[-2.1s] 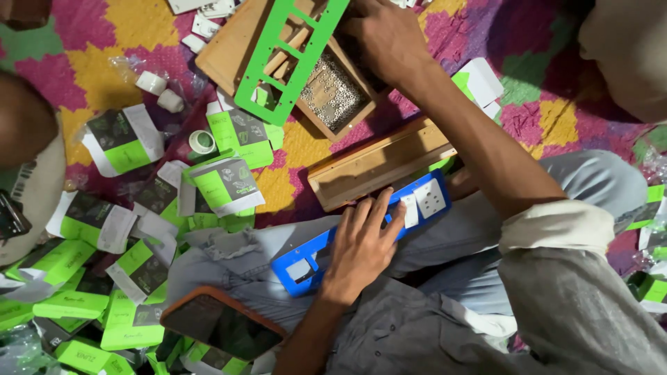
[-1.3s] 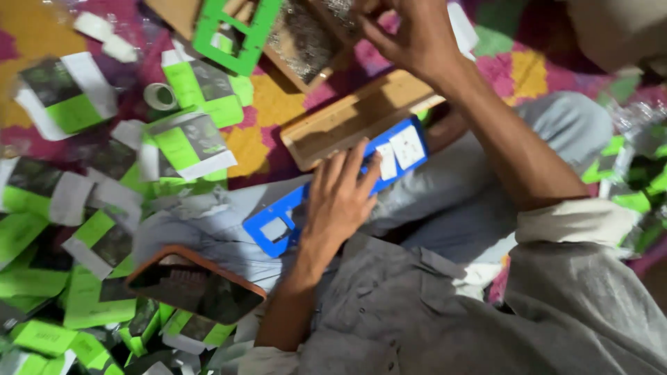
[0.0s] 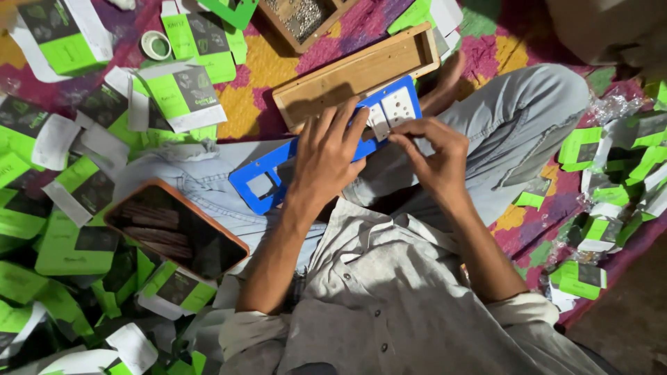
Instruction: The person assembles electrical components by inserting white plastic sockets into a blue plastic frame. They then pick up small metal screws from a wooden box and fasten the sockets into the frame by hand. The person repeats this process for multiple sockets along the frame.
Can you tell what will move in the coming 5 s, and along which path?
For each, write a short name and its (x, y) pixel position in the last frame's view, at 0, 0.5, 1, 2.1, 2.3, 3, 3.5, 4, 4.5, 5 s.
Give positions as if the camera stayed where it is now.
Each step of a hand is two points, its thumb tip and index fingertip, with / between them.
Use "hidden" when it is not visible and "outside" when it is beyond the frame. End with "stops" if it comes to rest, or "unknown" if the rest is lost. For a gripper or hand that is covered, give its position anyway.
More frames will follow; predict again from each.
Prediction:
small metal screw: (390, 131) (383, 122) (382, 122) (385, 121) (384, 121) (378, 120) (378, 121) (377, 118) stops
left hand: (363, 162)/(364, 110) (367, 165)/(372, 112) (363, 147)/(371, 115) (364, 141)/(371, 114) (364, 139)/(370, 116) (362, 135)/(363, 112) (362, 137)/(365, 113) (359, 139)/(364, 112) (352, 140)/(360, 111) (359, 135)/(362, 118)
right hand: (394, 137)/(398, 129) (392, 118)/(391, 114) (389, 118)/(389, 110) (386, 124)/(391, 112) (385, 125)/(391, 110) (380, 122)/(385, 108) stops

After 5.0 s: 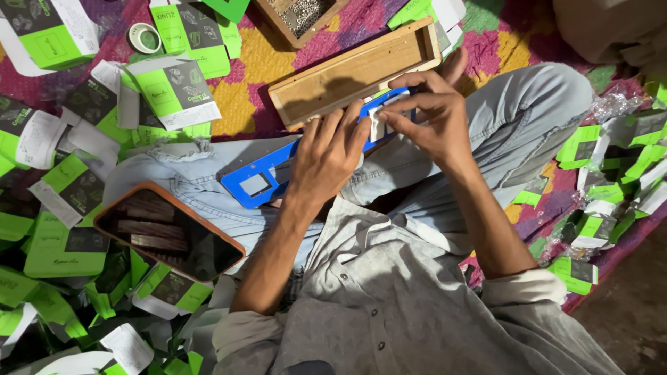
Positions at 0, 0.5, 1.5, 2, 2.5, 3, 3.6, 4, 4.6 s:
left hand: (357, 133)/(360, 116) (358, 135)/(362, 112) (354, 131)/(363, 108) (355, 133)/(363, 102) (358, 132)/(362, 107) (345, 140)/(359, 106) (352, 158)/(355, 99) (352, 155)/(351, 99) (360, 160)/(362, 112)
right hand: (384, 121)/(384, 108) (380, 124)/(382, 111) (377, 115)/(377, 106) (372, 119)/(371, 93) (371, 117)/(365, 98) (370, 115)/(360, 99) (362, 120)/(362, 100) (363, 111)/(366, 90) (377, 115)/(373, 104)

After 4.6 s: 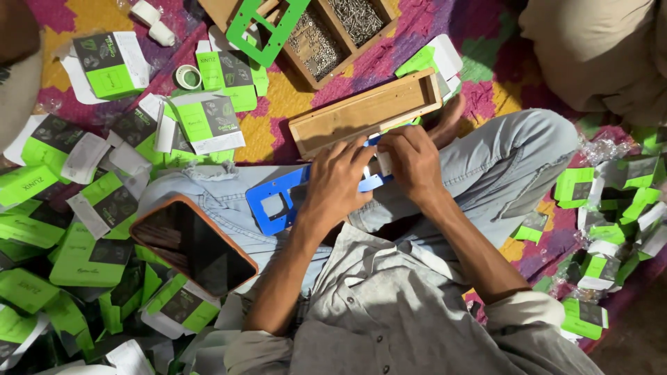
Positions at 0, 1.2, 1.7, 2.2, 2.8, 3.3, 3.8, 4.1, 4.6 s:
narrow white switch module: (384, 162) (389, 165) (390, 167) (381, 168) (380, 171) (386, 170) (393, 175) (386, 174) (380, 169)
left hand: (368, 191)/(372, 147) (372, 196)/(377, 152) (375, 203)/(379, 156) (365, 199)/(368, 157) (366, 203)/(369, 158) (368, 199)/(375, 158) (372, 208)/(379, 165) (366, 202)/(371, 162) (365, 197)/(371, 154)
right hand: (386, 151)/(382, 141) (394, 152)/(391, 144) (395, 155)/(393, 146) (380, 159)/(385, 147) (382, 166)/(381, 152) (385, 158)/(387, 150) (396, 168)/(393, 152) (391, 167)/(386, 150) (392, 174)/(382, 150)

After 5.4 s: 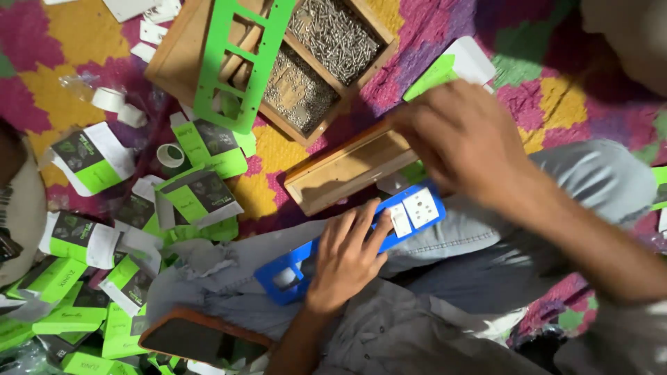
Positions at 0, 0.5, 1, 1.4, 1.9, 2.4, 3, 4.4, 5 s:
blue plastic switchboard frame: (351, 242) (350, 236) (350, 237) (350, 238) (351, 230) (351, 225) (350, 224) (352, 229) (352, 224)
narrow white switch module: (400, 220) (401, 214) (400, 214) (401, 214) (401, 207) (408, 201) (408, 206) hidden hidden
small metal screw: hidden hidden hidden hidden hidden (426, 180) (404, 201) (409, 186) hidden
left hand: (381, 249)/(385, 212) (373, 239)/(385, 206) (374, 242)/(386, 206) (378, 241)/(386, 206) (384, 242)/(387, 201) (392, 232)/(395, 194) (390, 230)/(395, 198) (387, 213)/(389, 198) (378, 211)/(386, 186)
right hand: (413, 140)/(404, 127) (329, 27)/(313, 19) (330, 22)/(312, 14) (326, 25)/(317, 16) (328, 26)/(324, 5) (436, 173)/(429, 170) (418, 195)/(414, 195) (408, 190)/(407, 169) (401, 192)/(395, 165)

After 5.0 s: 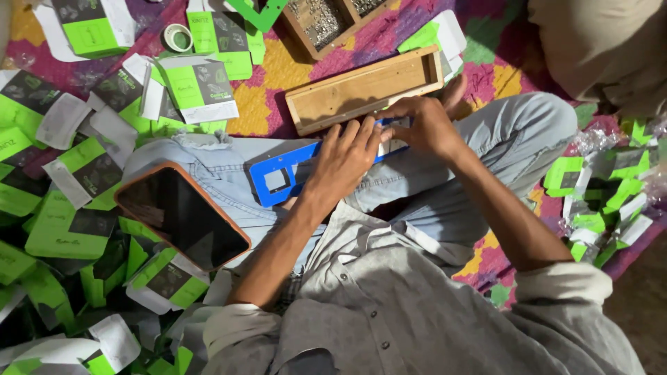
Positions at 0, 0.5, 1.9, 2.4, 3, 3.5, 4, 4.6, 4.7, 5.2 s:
blue plastic switchboard frame: (337, 158) (338, 160) (334, 156) (333, 157) (335, 144) (190, 103) (310, 127) (342, 138) (344, 141) (344, 144)
narrow white switch module: hidden hidden (382, 144) (381, 146) (387, 123) (193, 103) (303, 84) (346, 97) (347, 99) (346, 102)
tiny metal nut: hidden hidden hidden hidden hidden hidden hidden (379, 99) (378, 101) (364, 101)
left hand: (362, 149)/(374, 122) (370, 144)/(375, 123) (362, 146)/(373, 125) (360, 147)/(374, 125) (374, 160)/(382, 108) (245, 144)/(211, 87) (282, 115)/(328, 82) (322, 111)/(358, 99) stops
right hand: (382, 138)/(380, 113) (390, 136)/(381, 117) (383, 133)/(380, 115) (381, 130)/(381, 114) (461, 55)/(448, 60) (336, 29)/(329, 18) (329, 17)/(320, 11) (389, 98)/(391, 90) (383, 106)/(384, 90) (370, 107)/(372, 94)

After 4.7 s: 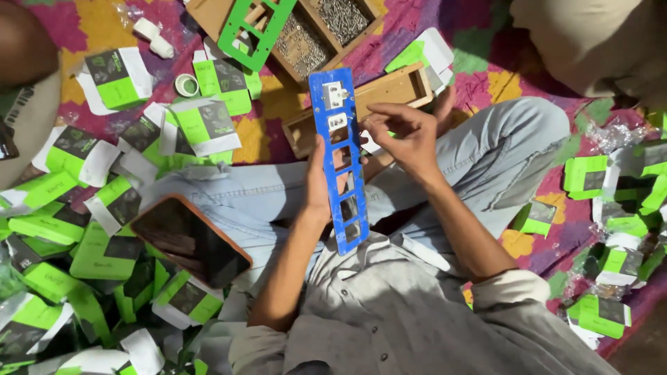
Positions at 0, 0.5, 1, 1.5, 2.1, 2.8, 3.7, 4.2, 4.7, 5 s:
blue plastic switchboard frame: (339, 160) (340, 163) (342, 163) (344, 162) (337, 161) (331, 159) (331, 160) (337, 155) (319, 163) (318, 168)
narrow white switch module: (338, 122) (338, 124) (342, 125) (345, 127) (333, 121) (323, 119) (324, 120) (328, 131) (308, 135) (306, 138)
left hand: (316, 136)/(350, 123) (317, 137)/(347, 124) (323, 141)/(345, 130) (328, 144)/(347, 137) (311, 135)/(345, 121) (297, 134)/(338, 117) (299, 135)/(340, 119) (328, 139)/(311, 121) (316, 137)/(311, 131) (313, 135)/(310, 132)
right hand: (371, 125)/(371, 110) (359, 127)/(359, 115) (358, 127)/(359, 116) (356, 124)/(367, 121) (366, 128)/(358, 106) (342, 155)/(348, 123) (341, 154)/(346, 116) (349, 143)/(344, 111) (334, 158)/(328, 119) (353, 93)/(352, 89)

